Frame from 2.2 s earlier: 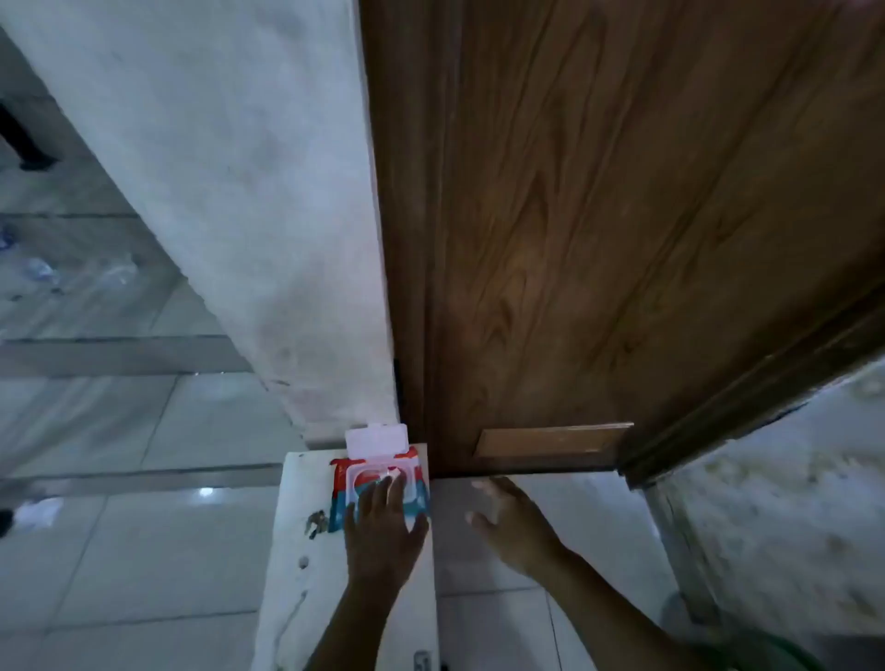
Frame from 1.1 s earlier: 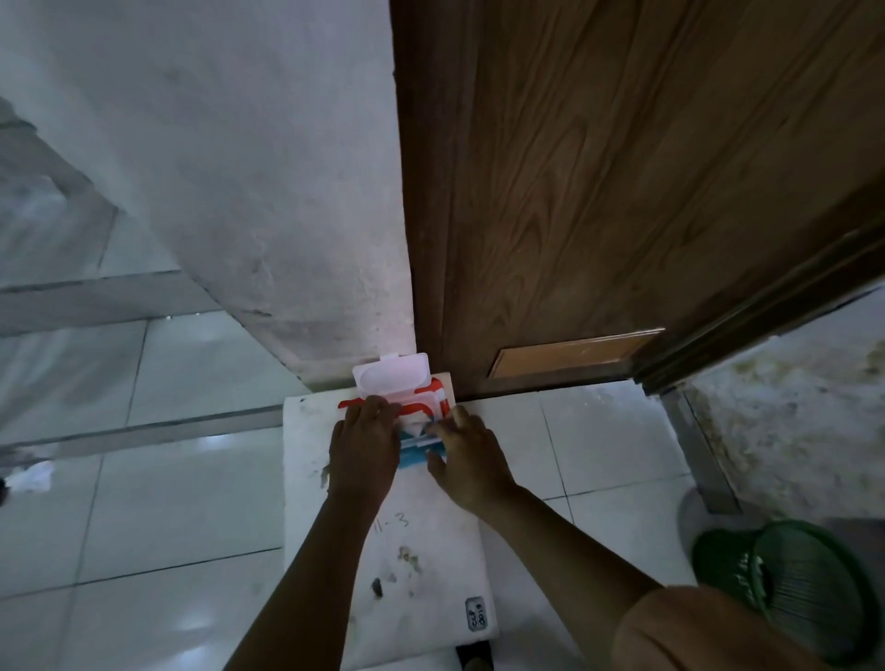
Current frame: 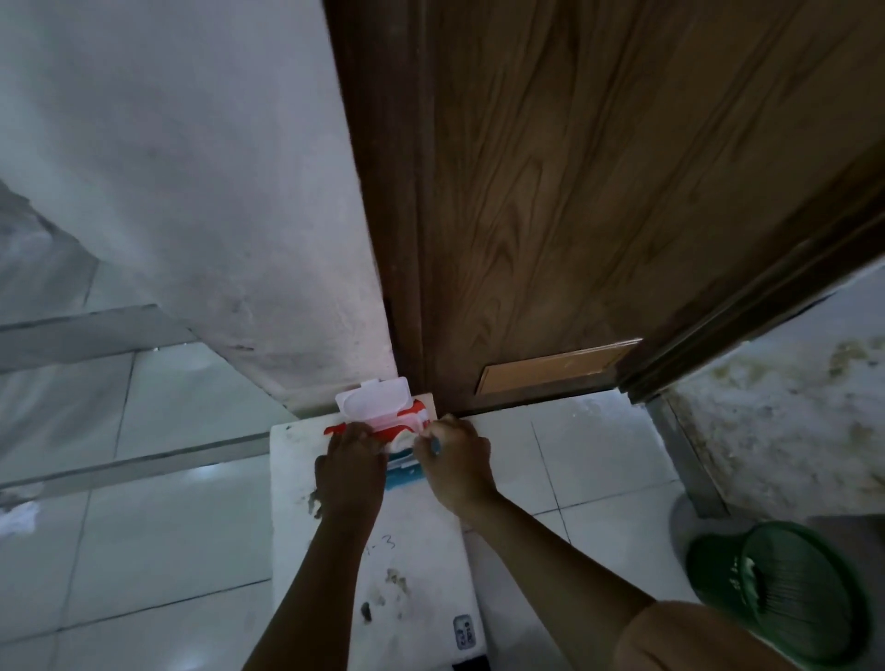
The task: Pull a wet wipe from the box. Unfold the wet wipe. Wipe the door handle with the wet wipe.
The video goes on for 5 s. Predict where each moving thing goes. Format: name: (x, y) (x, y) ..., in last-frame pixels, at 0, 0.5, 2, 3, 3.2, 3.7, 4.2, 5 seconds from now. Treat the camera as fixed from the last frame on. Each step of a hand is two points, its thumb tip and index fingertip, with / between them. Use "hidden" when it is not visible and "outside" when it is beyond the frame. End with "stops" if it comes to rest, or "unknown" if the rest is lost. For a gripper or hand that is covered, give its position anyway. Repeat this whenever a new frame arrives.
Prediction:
white wet wipe: (407, 440) (562, 359) outside outside outside outside outside outside
left hand: (388, 447)/(377, 442) (518, 377)/(517, 352) outside outside outside outside outside outside
right hand: (415, 430)/(415, 443) (567, 355)/(576, 377) outside outside outside outside outside outside

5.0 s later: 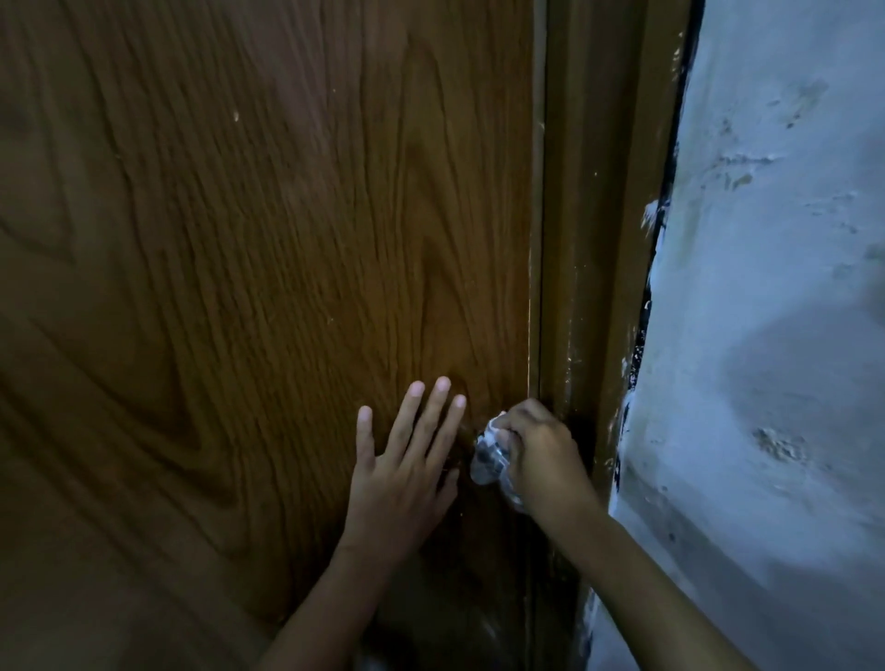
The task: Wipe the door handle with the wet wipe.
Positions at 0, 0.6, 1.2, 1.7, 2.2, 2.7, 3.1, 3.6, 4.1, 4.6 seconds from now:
white wet wipe: (495, 433) (475, 445) (468, 456) (465, 459) (480, 439) (530, 416) (527, 428) (525, 442) (529, 445) (520, 429)
right hand: (499, 434)/(488, 419) (487, 463)/(456, 430) (484, 456)/(455, 429) (479, 464)/(453, 433) (491, 456)/(474, 427) (558, 418)/(535, 410) (540, 429)/(519, 421) (551, 459)/(522, 445) (552, 465)/(525, 447) (533, 433)/(511, 427)

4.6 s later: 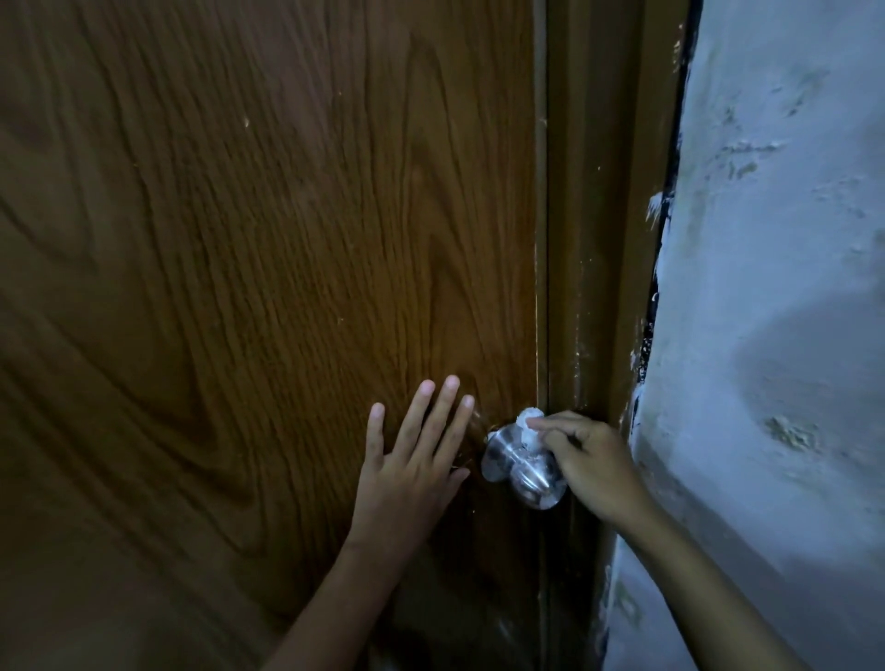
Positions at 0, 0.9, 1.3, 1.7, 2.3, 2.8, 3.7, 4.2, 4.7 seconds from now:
white wet wipe: (530, 425) (516, 433) (506, 436) (487, 453) (481, 472) (512, 437) (530, 438) (518, 465) (505, 494)
left hand: (451, 463)/(459, 389) (460, 461)/(462, 392) (466, 462)/(465, 392) (455, 480)/(467, 405) (454, 483)/(469, 406) (452, 480)/(464, 403) (448, 478)/(461, 401) unknown
right hand: (543, 428)/(521, 423) (523, 434)/(516, 434) (513, 439)/(506, 443) (490, 483)/(487, 482) (487, 469)/(481, 462) (523, 422)/(513, 418) (543, 433)/(525, 447) unknown

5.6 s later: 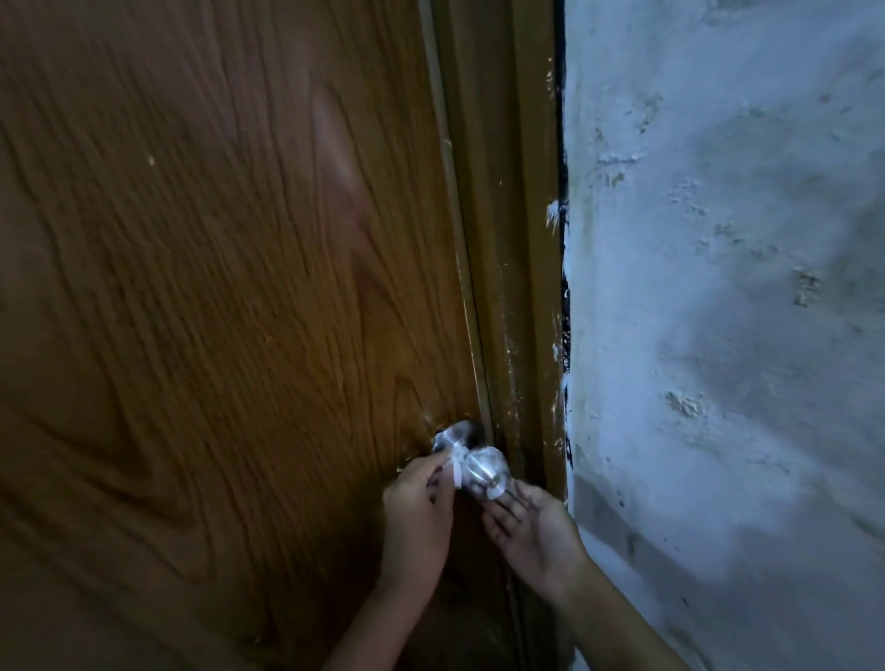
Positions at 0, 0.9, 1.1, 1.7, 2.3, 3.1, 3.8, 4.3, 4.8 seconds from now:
white wet wipe: (458, 465) (457, 464) (463, 457) (460, 470) (462, 464) (493, 453) (492, 456) (476, 471) (486, 450)
left hand: (448, 464)/(447, 439) (436, 451)/(444, 429) (446, 444)/(457, 424) (459, 467)/(465, 452) (455, 459)/(464, 449) (488, 428)/(493, 408) (494, 444)/(500, 426) (444, 471)/(440, 446) (407, 463)/(413, 401)
right hand: (510, 485)/(484, 473) (527, 436)/(482, 447) (527, 436)/(482, 449) (532, 437)/(484, 450) (530, 440)/(483, 447) (528, 442)/(484, 450) (520, 434)/(499, 414) (484, 452)/(462, 440) (495, 444)/(480, 428)

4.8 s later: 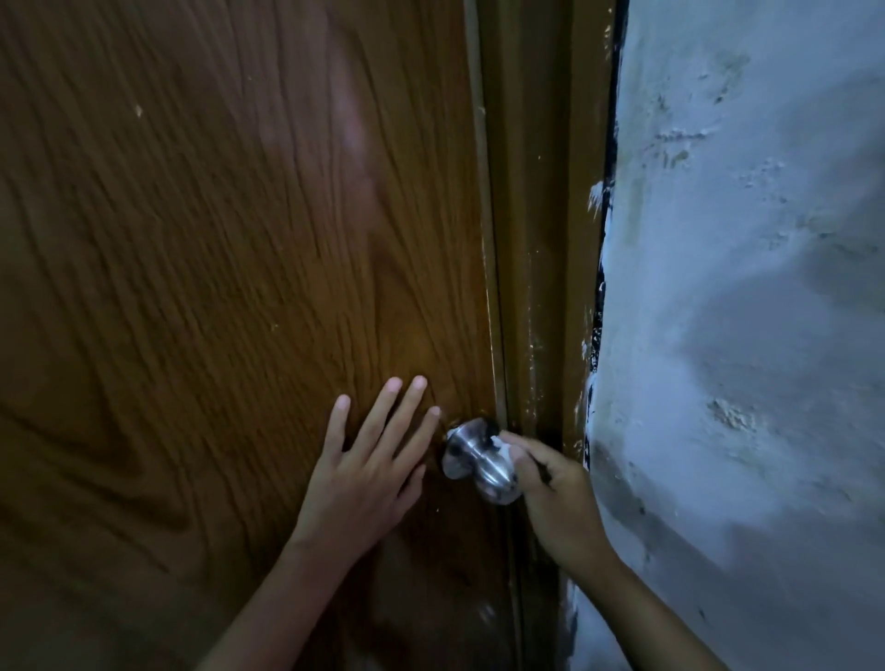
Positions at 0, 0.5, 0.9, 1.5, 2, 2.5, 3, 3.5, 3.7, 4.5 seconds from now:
white wet wipe: (502, 450) (509, 453) (519, 464) (521, 462) (518, 455) (497, 502) (492, 449) (499, 453) (475, 467) (492, 463)
right hand: (513, 444)/(496, 426) (516, 462)/(508, 426) (528, 463)/(512, 437) (519, 457)/(500, 452) (519, 452)/(503, 438) (498, 492)/(479, 481) (501, 446)/(484, 428) (513, 469)/(495, 452) (479, 487)/(466, 477) (498, 476)/(485, 458)

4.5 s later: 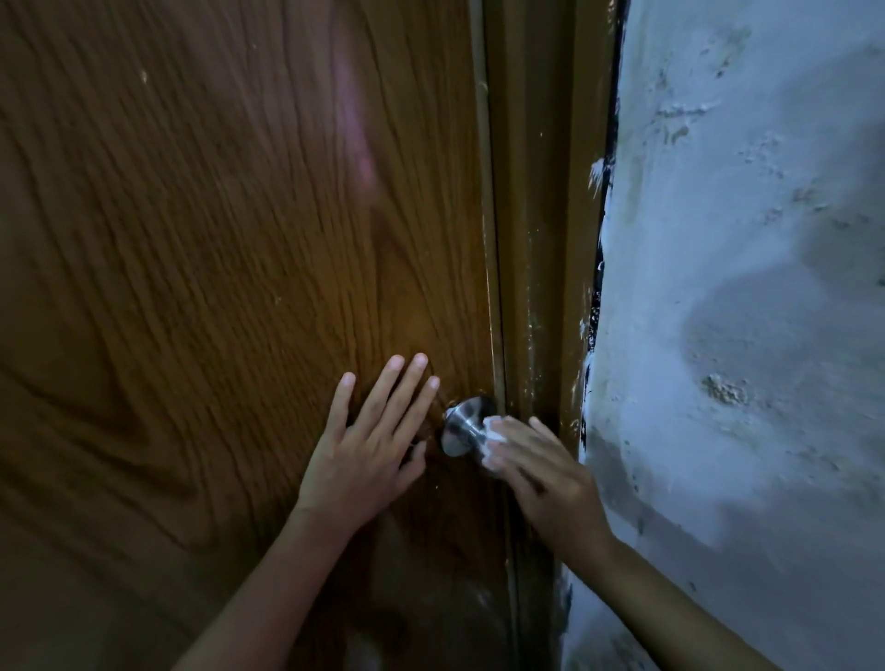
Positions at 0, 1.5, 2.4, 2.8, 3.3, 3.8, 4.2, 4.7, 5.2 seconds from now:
white wet wipe: (491, 440) (535, 467) (520, 486) (518, 471) (513, 475) (510, 476) (505, 479) (511, 421) (462, 405)
right hand: (497, 452)/(484, 435) (517, 455)/(528, 451) (500, 472)/(501, 476) (511, 468)/(508, 457) (507, 472)/(503, 468) (508, 465)/(504, 466) (503, 465)/(495, 461) (522, 419)/(509, 400) (473, 392)/(464, 377)

